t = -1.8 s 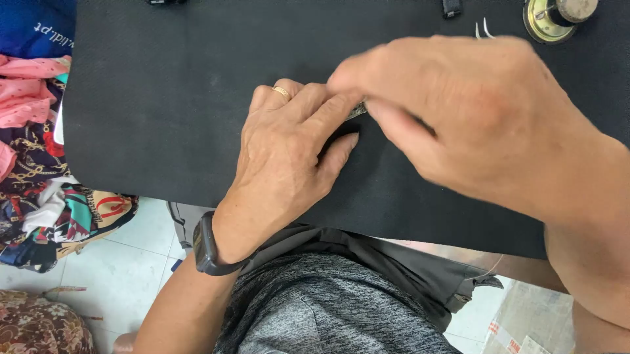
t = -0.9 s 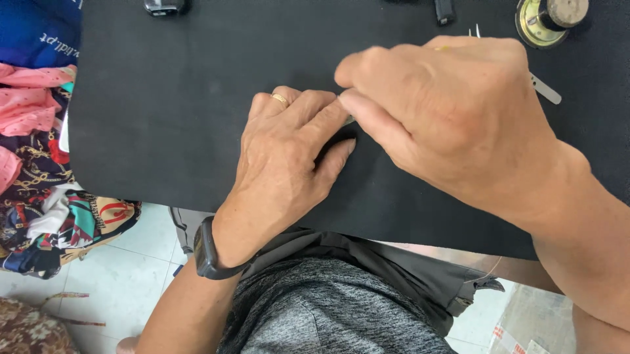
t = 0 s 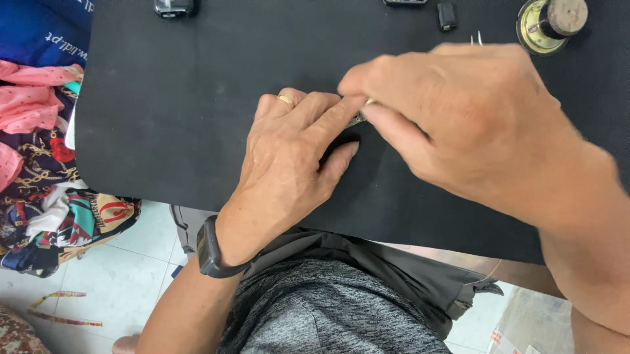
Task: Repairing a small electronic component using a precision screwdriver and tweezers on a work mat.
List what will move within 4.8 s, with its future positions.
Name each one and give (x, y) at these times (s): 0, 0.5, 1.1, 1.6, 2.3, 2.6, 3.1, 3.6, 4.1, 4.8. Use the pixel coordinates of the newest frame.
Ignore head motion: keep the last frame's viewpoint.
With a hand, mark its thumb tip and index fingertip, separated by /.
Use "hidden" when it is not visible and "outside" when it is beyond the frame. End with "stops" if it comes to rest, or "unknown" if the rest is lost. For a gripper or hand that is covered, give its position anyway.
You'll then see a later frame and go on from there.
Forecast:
left hand: (349, 139)/(363, 97) (349, 140)/(359, 99) (351, 141)/(357, 94) (346, 140)/(351, 116) (351, 141)/(363, 95) (353, 140)/(358, 93) (350, 138)/(362, 94) (352, 141)/(360, 101) (353, 144)/(359, 101) (354, 140)/(358, 95)
right hand: (382, 88)/(357, 89) (359, 79)/(373, 77) (364, 82)/(369, 75) (394, 107)/(322, 102) (388, 93)/(343, 84) (384, 81)/(358, 78) (369, 74)/(368, 72) (385, 90)/(336, 89) (372, 84)/(355, 81) (385, 79)/(361, 71)

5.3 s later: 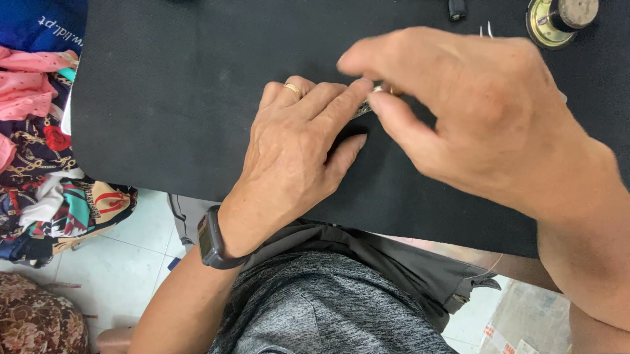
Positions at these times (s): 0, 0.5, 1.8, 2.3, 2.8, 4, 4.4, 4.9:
small silver smartwatch case: (362, 107) (363, 109) (381, 112) (375, 111) (372, 99) (392, 107) (392, 107) (395, 111)
gold precision screwdriver: (395, 90) (397, 87) (469, 102) (459, 133) (417, 119) (429, 127) (427, 128) (422, 128)
left hand: (357, 132)/(368, 83) (356, 133)/(368, 87) (344, 114)/(380, 107) (344, 111)/(375, 99) (351, 114)/(368, 95) (367, 126)/(385, 118) (362, 126)/(383, 117) (360, 126)/(387, 124)
right hand: (387, 77)/(356, 62) (386, 66)/(372, 67) (466, 94)/(470, 72) (482, 130)/(516, 162) (438, 115)/(432, 110) (457, 116)/(449, 112) (459, 115)/(448, 114) (455, 109)/(443, 109)

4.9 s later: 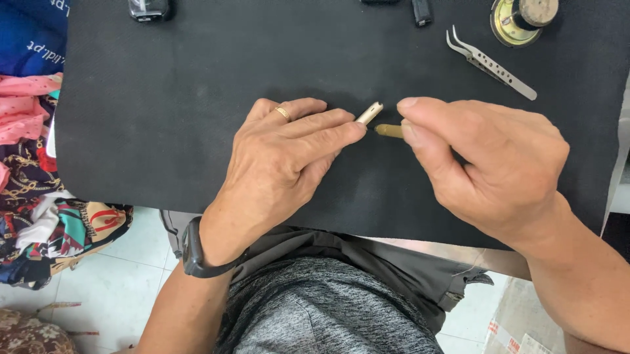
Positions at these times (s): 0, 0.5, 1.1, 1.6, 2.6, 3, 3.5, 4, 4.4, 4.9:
small silver smartwatch case: (367, 116) (353, 112) (345, 127) (395, 146) (392, 147) (395, 143) (394, 143) (387, 148) hidden hidden
gold precision screwdriver: (394, 131) (430, 148) (456, 125) (465, 126) (403, 156) (402, 152) (398, 151) hidden hidden hidden
left hand: (334, 132)/(360, 129) (335, 126)/(344, 126) (337, 147)/(343, 113) (387, 147)/(414, 131) (388, 144)/(389, 150) (389, 137)/(380, 153) (388, 136)/(383, 151) (392, 132)/(351, 150) (363, 128)/(328, 145) (380, 130)/(327, 150)
right hand: (423, 111)/(411, 112) (463, 103)/(436, 110) (440, 112)/(436, 73) (440, 117)/(445, 103) (414, 151)/(422, 157) (414, 143)/(421, 156) (409, 141)/(414, 144) (419, 129)/(378, 142) (412, 134)/(381, 150) (413, 129)/(415, 166)

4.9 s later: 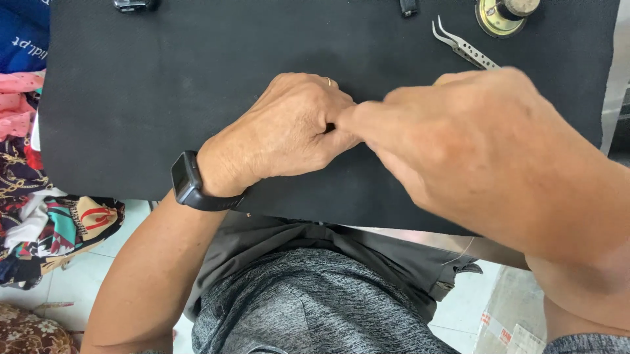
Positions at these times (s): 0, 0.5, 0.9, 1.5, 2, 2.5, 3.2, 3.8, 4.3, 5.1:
left hand: (369, 118)/(317, 138) (367, 120)/(319, 136) (383, 127)/(327, 139) (373, 116)/(324, 134) (376, 129)/(359, 137) (372, 124)/(351, 142) (377, 121)/(349, 142) (374, 126)/(339, 139) (368, 122)/(351, 144) (373, 124)/(356, 140)
right hand: (401, 116)/(403, 153) (389, 113)/(390, 137) (400, 137)/(356, 148) (396, 108)/(422, 142) (385, 119)/(363, 112) (396, 112)/(406, 140) (394, 132)/(381, 131) (380, 110)/(392, 122) (400, 118)/(359, 125) (388, 127)/(349, 110)

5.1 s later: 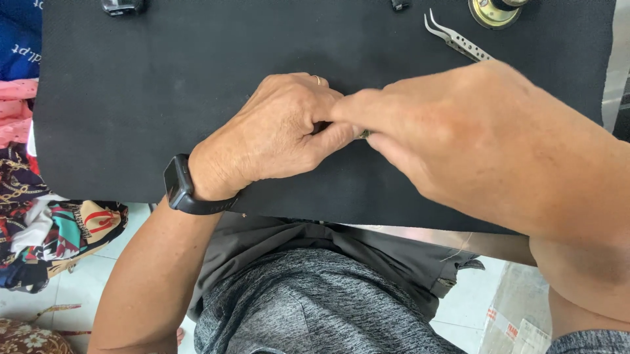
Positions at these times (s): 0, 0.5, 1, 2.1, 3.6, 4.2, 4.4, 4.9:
left hand: (363, 122)/(348, 139) (362, 123)/(354, 135) (358, 121)/(318, 140) (359, 122)/(352, 141) (357, 114)/(338, 140) (361, 117)/(332, 140) (363, 117)/(329, 142) (355, 118)/(343, 139)
right hand: (379, 124)/(339, 109) (367, 104)/(358, 117) (378, 125)/(347, 128) (374, 115)/(379, 129) (387, 129)/(351, 110) (384, 125)/(348, 112) (383, 126)/(347, 109) (379, 104)/(345, 108)

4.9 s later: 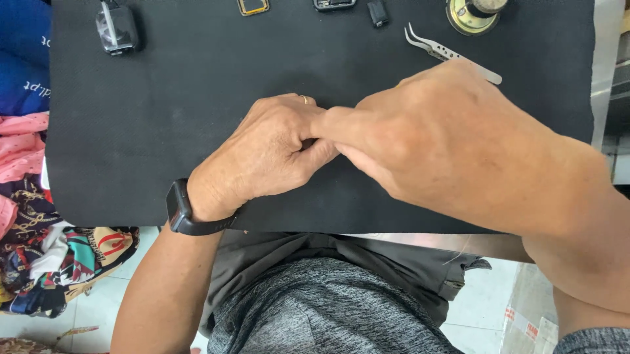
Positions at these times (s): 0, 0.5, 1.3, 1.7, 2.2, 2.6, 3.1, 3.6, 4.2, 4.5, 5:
left hand: (342, 133)/(333, 154) (344, 137)/(316, 154) (347, 138)/(329, 149) (342, 134)/(315, 147) (344, 133)/(303, 156) (342, 137)/(334, 151) (332, 135)/(301, 156) (346, 138)/(331, 152) (342, 135)/(327, 154) (344, 133)/(325, 156) (322, 131)/(308, 155)
right hand: (362, 120)/(331, 127) (354, 122)/(345, 133) (357, 126)/(339, 125) (360, 126)/(325, 133) (365, 136)/(377, 162) (356, 127)/(350, 137) (374, 144)/(318, 146) (346, 125)/(341, 132) (352, 119)/(349, 130) (348, 115)/(372, 136) (381, 138)/(351, 166)

